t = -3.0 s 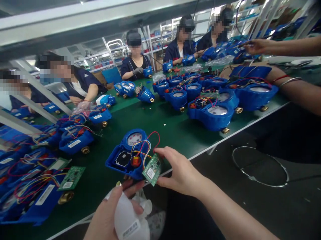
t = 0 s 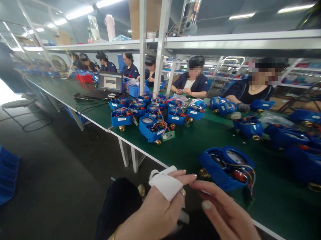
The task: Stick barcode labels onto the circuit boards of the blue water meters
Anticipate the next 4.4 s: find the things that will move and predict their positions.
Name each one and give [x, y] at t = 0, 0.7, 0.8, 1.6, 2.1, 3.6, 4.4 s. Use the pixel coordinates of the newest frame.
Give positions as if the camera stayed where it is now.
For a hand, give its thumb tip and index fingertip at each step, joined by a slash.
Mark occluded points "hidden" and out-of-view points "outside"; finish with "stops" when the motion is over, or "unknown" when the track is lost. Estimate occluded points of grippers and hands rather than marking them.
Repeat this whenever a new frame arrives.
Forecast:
white barcode label strip: [166, 183] [170, 185] [172, 187] [180, 191] [191, 190] [202, 190] [209, 193]
left hand: [182, 189]/[194, 177] [153, 161]/[159, 152] [150, 160]/[154, 149] [179, 181]/[185, 177] [193, 187]/[197, 176] [209, 160]/[212, 170] [211, 159]/[219, 171]
right hand: [200, 202]/[193, 187] [200, 210]/[199, 214] unknown

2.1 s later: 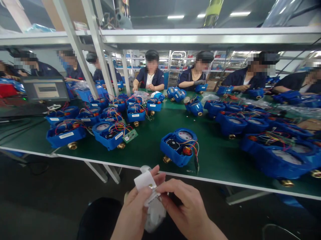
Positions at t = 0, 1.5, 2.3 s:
white barcode label strip: [148, 189] [164, 181] [169, 180]
left hand: [151, 184]/[156, 171] [166, 149]/[168, 158] [167, 148]/[174, 157]
right hand: [161, 195]/[157, 197] [196, 158]/[195, 162] [196, 151]/[193, 153]

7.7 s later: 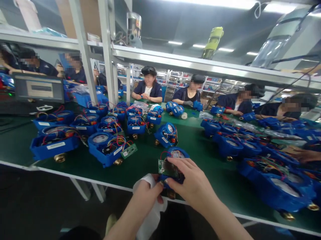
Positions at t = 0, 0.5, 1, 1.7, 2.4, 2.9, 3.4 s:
white barcode label strip: [149, 207] [152, 203] [152, 206] [147, 205] [123, 237] outside outside
blue water meter with circuit board: [173, 171] [180, 175] [179, 174] [177, 177] [181, 171] stops
left hand: [166, 180]/[166, 180] [163, 180]/[163, 179] [163, 181]/[163, 179] [154, 189]/[152, 180] [111, 209]/[128, 197] [91, 225]/[102, 210] unknown
right hand: [171, 177]/[166, 159] [170, 153]/[170, 152] [175, 146]/[176, 153] [170, 172]/[169, 156] [156, 231]/[152, 227] outside outside

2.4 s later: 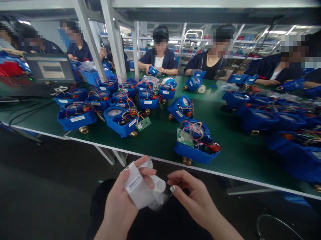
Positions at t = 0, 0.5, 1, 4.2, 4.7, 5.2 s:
white barcode label strip: [143, 187] [131, 192] [125, 208] [191, 177] [180, 175] [161, 184]
left hand: [131, 167]/[144, 159] [116, 176]/[123, 167] unknown
right hand: [171, 186]/[167, 182] [163, 204]/[162, 193] [151, 192]/[153, 198] [209, 159]/[203, 146] [185, 176]/[174, 159] [181, 184]/[175, 180]

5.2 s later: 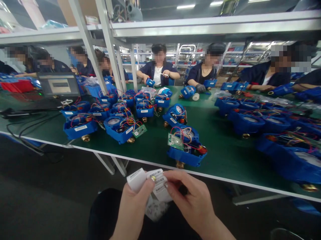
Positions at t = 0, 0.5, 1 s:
white barcode label strip: [152, 184] [153, 183] [160, 164]
left hand: [154, 177]/[152, 175] [156, 176]/[153, 178] [164, 154]/[163, 148]
right hand: [169, 183]/[163, 179] [170, 189]/[164, 191] [207, 173]/[204, 177]

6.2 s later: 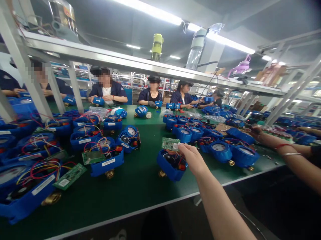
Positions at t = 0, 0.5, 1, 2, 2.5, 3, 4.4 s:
blue water meter with circuit board: [172, 163] [172, 163] [173, 165] [175, 170] stops
right hand: [176, 143]/[169, 149] [176, 143]/[170, 148] [170, 156]/[170, 155] outside outside outside outside

